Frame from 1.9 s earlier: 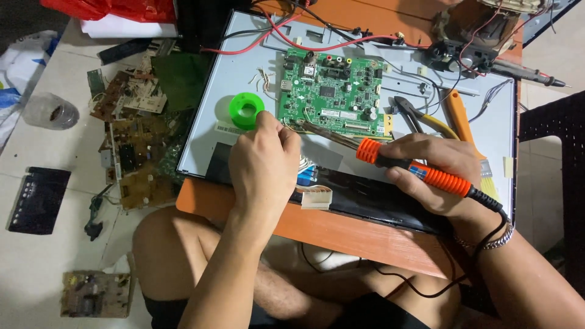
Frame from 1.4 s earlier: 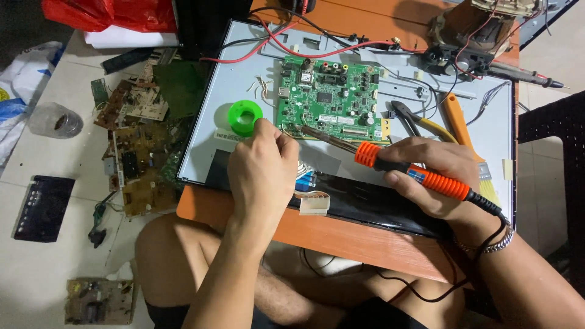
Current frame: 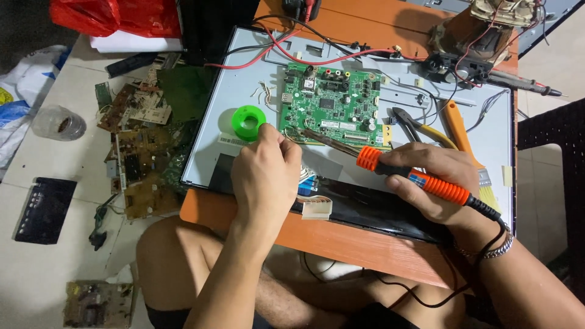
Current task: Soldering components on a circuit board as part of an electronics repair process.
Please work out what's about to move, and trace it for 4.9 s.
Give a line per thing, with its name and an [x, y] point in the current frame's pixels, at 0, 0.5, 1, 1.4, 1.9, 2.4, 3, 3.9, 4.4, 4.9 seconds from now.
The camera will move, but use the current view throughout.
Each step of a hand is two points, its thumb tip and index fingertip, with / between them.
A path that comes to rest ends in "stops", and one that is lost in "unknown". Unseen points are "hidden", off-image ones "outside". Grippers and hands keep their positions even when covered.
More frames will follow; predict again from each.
orange soldering iron: [403, 173] [402, 175] [406, 171] [416, 164] [429, 160] [432, 153] [435, 155] [59, 227] [143, 178] [156, 181]
ribbon cable with white connector: [314, 201] [314, 201] [314, 200] [313, 201] [314, 202] [319, 155] stops
left hand: [281, 141]/[278, 149] [280, 140]/[277, 147] [281, 141]/[278, 147] [282, 141]/[280, 148] [285, 138]/[282, 143] [281, 154]/[284, 133] [296, 130]/[292, 131] [74, 277]/[123, 272] [162, 185]/[161, 193] [165, 190]/[157, 195]
right hand: [389, 179]/[389, 162] [387, 181]/[385, 164] [390, 177]/[392, 161] [402, 168]/[407, 147] [420, 169]/[427, 142] [420, 165]/[426, 133] [417, 162]/[428, 132] outside/[204, 283] [295, 298]/[288, 285] [293, 281]/[295, 275]

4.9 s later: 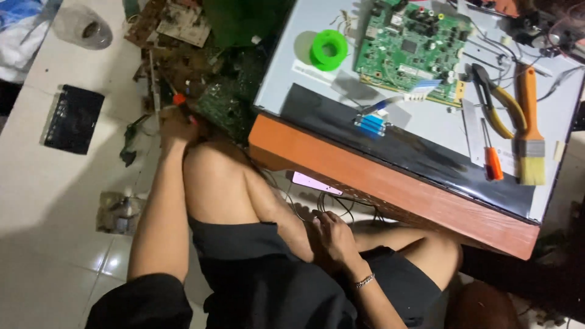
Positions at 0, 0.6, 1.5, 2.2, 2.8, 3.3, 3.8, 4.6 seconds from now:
orange soldering iron: [186, 110] [189, 113] [189, 121] stops
left hand: [194, 120]/[185, 124] [196, 118]/[189, 126] [198, 123]/[186, 123] [205, 121]/[195, 120] [202, 123]/[191, 133] [202, 120]/[187, 113] [205, 123]/[194, 131] [203, 57]/[200, 75]
right hand: [315, 221]/[316, 217] [315, 222]/[317, 207] [327, 230]/[326, 219] [362, 231]/[360, 215] [345, 232]/[342, 215] [345, 229]/[344, 216] [345, 227]/[343, 215] [533, 206]/[545, 197]

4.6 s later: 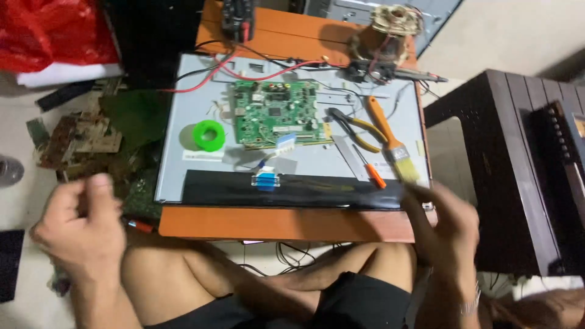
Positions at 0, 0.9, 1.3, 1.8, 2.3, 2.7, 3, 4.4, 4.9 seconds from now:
flat metal cutter blade: [349, 157] [348, 153] [349, 124] [342, 124] [343, 123] [341, 122] [341, 120] [336, 122] [333, 123]
ribbon cable with white connector: [277, 153] [277, 153] [277, 153] [277, 153] [278, 143] [283, 190] [273, 194] stops
left hand: [97, 173]/[100, 187] [251, 132]/[248, 137] [243, 139]/[254, 126] [260, 141]/[265, 138] [268, 138]/[266, 133] [278, 171]/[260, 176] [275, 175]/[238, 141] [272, 170]/[247, 138] [272, 170]/[248, 134]
right hand: [405, 197]/[409, 189] [355, 165]/[358, 156] [354, 128]/[355, 120] [351, 129]/[352, 127] [355, 128]/[353, 124] [359, 127]/[355, 122] [358, 126]/[355, 123] [353, 128]/[350, 125] [349, 130]/[344, 127]

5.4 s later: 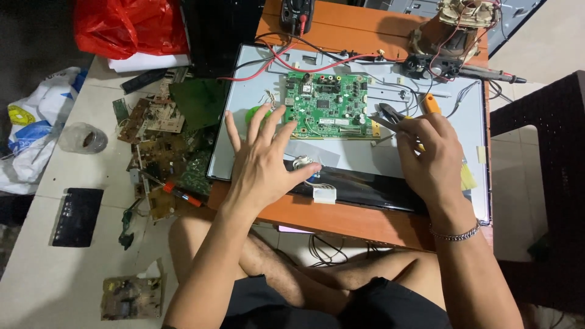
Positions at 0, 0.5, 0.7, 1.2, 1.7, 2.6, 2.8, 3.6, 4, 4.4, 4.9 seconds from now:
flat metal cutter blade: [385, 123] [387, 71] hidden hidden hidden hidden hidden hidden hidden hidden hidden
ribbon cable with white connector: [321, 186] [317, 151] stops
left hand: [318, 165]/[293, 127] [298, 127]/[280, 116] [299, 135]/[281, 128] [297, 139]/[281, 114] [298, 136]/[282, 117] stops
right hand: [402, 131]/[398, 127] [400, 88]/[407, 91] [342, 89]/[337, 85] [332, 115]/[316, 108] [325, 111]/[312, 110] [319, 110]/[311, 112] [321, 114]/[311, 113] [295, 137]/[311, 115] [294, 140]/[311, 113] [296, 135]/[313, 114] [306, 121]/[312, 114]

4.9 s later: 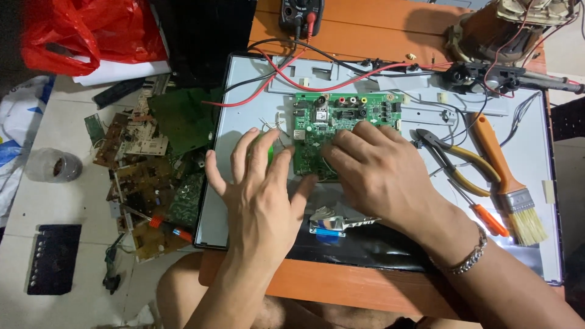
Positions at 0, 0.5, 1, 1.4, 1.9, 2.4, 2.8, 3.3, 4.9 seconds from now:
orange-handled paintbrush: [507, 179] [507, 179] [507, 179] [507, 179] [503, 170] [430, 115] [345, 149] [343, 147] [511, 86]
right hand: [322, 163]/[329, 152] [312, 176]/[327, 152] [308, 187]/[330, 150] [383, 148]/[387, 156] [495, 186]/[526, 195] [357, 120]/[375, 102] [324, 153]/[331, 161] [350, 131]/[340, 133] [469, 118]/[480, 124]

